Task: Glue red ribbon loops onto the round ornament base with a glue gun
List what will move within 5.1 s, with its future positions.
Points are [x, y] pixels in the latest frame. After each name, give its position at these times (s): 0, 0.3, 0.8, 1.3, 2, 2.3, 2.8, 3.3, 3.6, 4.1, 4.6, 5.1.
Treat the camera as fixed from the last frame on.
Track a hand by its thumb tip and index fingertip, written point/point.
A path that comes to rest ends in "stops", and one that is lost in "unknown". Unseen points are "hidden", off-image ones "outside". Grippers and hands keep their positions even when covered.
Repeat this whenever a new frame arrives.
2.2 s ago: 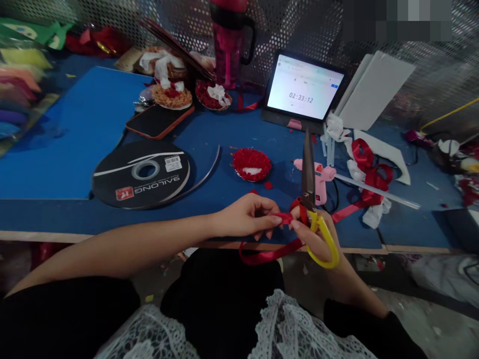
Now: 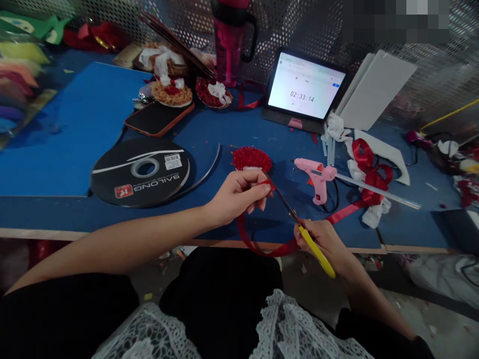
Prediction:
yellow-handled scissors: [301, 226] [308, 216] [304, 214] [319, 207] [314, 220] [304, 226] [301, 229] [300, 228] [300, 227] [309, 213] [319, 209] [311, 221]
left hand: [274, 186]/[269, 197] [287, 222]/[277, 230] [286, 227]/[277, 235] [286, 220]/[276, 229] [274, 178]/[269, 191] [273, 178]/[264, 187] [273, 184]/[266, 194] [277, 187]/[266, 197] [277, 188]/[266, 198] [287, 222]/[277, 230] [287, 224]/[279, 230] [277, 187]/[271, 198]
right hand: [292, 235]/[302, 244] [290, 234]/[292, 236] [286, 225]/[287, 233] [296, 219]/[296, 226] [318, 269]/[290, 226] [330, 291]/[289, 231] [323, 286]/[289, 235] [296, 245]/[297, 245] [296, 245]/[302, 247] [290, 232]/[293, 236] [293, 222]/[297, 227] [323, 258]/[287, 233]

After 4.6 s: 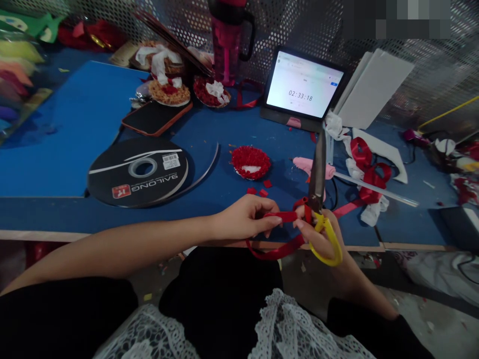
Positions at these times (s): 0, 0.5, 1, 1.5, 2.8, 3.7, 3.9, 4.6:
yellow-handled scissors: [317, 207] [310, 220] [302, 228] [299, 228] [301, 215] [302, 227] stops
long red satin ribbon: [281, 251] [279, 243] [281, 241] [280, 241] [279, 249] [284, 234] [285, 236] [281, 237]
left hand: [286, 223]/[278, 229] [275, 186]/[270, 197] [273, 181]/[266, 192] [273, 185]/[267, 196] [286, 230]/[275, 235] [278, 182]/[268, 191] [280, 185]/[269, 194] [283, 189]/[273, 199]
right hand: [292, 221]/[296, 226] [322, 257]/[286, 232] [320, 277]/[286, 235] [302, 251]/[287, 242] [282, 229]/[287, 234] [300, 255]/[291, 232] [300, 256]/[293, 236] [295, 240]/[300, 243]

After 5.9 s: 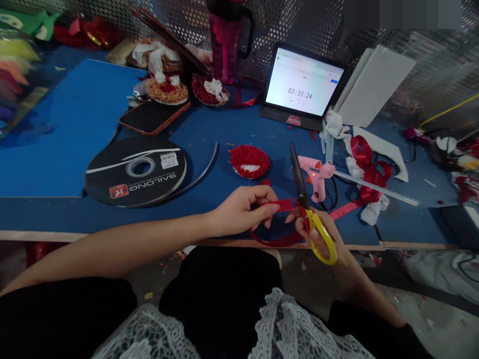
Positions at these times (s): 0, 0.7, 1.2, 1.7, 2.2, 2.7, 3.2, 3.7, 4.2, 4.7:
yellow-handled scissors: [307, 208] [300, 228] [299, 228] [301, 228] [303, 224] [297, 218] [302, 211] [305, 226] [308, 228] [305, 226]
long red satin ribbon: [281, 242] [282, 233] [281, 234] [281, 233] [282, 234] [279, 232] [281, 234] stops
left hand: [282, 208]/[273, 214] [276, 180]/[261, 185] [277, 185]/[263, 189] [277, 186]/[263, 191] [281, 192]/[267, 197] [286, 237]/[278, 232] [281, 202]/[271, 206] [276, 184]/[264, 190] [278, 181]/[263, 181] [282, 184]/[267, 187]
right hand: [304, 231]/[289, 223] [311, 275]/[288, 234] [313, 277]/[293, 239] [296, 241]/[300, 246] [298, 241]/[304, 243] [282, 229]/[287, 237] [304, 242]/[285, 227] [315, 270]/[292, 233] [321, 273]/[295, 234] [317, 271]/[295, 233]

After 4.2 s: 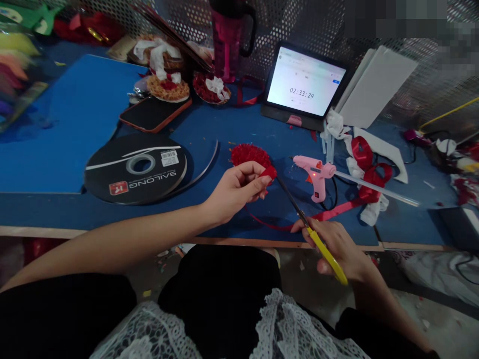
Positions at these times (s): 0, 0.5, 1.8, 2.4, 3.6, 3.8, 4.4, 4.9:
yellow-handled scissors: [308, 227] [305, 226] [303, 225] [308, 209] [312, 219] [307, 226] [305, 227] [301, 227]
left hand: [279, 180]/[263, 180] [283, 183]/[268, 185] [282, 185]/[267, 189] [290, 229]/[278, 223] [275, 186]/[264, 190] [274, 179]/[261, 182] [269, 176]/[258, 180] [278, 185]/[267, 190]
right hand: [321, 273]/[295, 233] [317, 270]/[294, 232] [298, 239]/[309, 244] [288, 224]/[292, 233] [330, 274]/[292, 231] [327, 279]/[294, 234] [320, 284]/[298, 238] [304, 259]/[292, 237]

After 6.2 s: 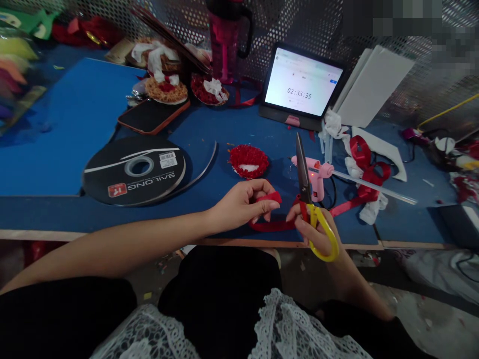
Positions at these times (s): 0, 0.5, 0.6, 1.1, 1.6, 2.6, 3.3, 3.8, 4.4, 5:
yellow-handled scissors: [308, 201] [314, 191] [308, 195] [305, 227] [301, 228] [310, 215] [299, 210] [308, 207] [306, 230] [303, 230]
left hand: [285, 205]/[274, 203] [282, 207]/[273, 210] [279, 201]/[271, 205] [271, 181]/[259, 186] [271, 187]/[263, 191] [286, 210]/[273, 211] [288, 230]/[277, 225] [283, 209]/[273, 213] [274, 186]/[262, 191] [275, 192]/[264, 195]
right hand: [291, 220]/[288, 224] [290, 204]/[288, 210] [297, 214]/[290, 215] [318, 269]/[292, 235] [311, 259]/[297, 240] [303, 231]/[297, 234] [281, 223]/[286, 230] [303, 232]/[293, 224] [328, 283]/[294, 239] [304, 255]/[300, 246]

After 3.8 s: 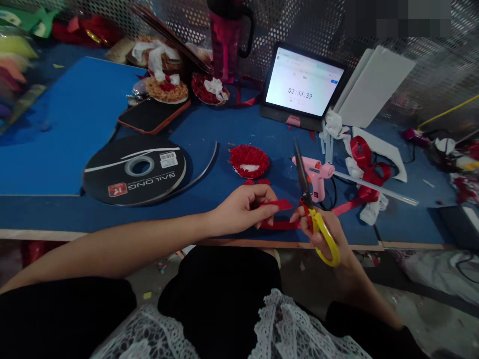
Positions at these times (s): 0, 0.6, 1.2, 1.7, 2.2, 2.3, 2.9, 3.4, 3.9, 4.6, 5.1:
yellow-handled scissors: [309, 207] [307, 230] [304, 231] [305, 230] [297, 210] [299, 208] [313, 217] [304, 230] [304, 231] [310, 220] [309, 209]
left hand: [284, 209]/[274, 213] [275, 186]/[263, 192] [276, 193]/[265, 196] [278, 193]/[265, 197] [286, 231]/[278, 220] [287, 231]/[276, 221] [281, 196]/[268, 197] [276, 190]/[265, 191] [280, 196]/[264, 196] [284, 210]/[275, 212] [285, 226]/[279, 226]
right hand: [304, 232]/[294, 225] [329, 284]/[294, 240] [305, 255]/[301, 246] [299, 243]/[306, 249] [281, 224]/[285, 228] [283, 221]/[285, 226] [325, 256]/[300, 241] [314, 274]/[295, 239] [307, 255]/[296, 246] [303, 243]/[296, 239] [289, 221]/[291, 230]

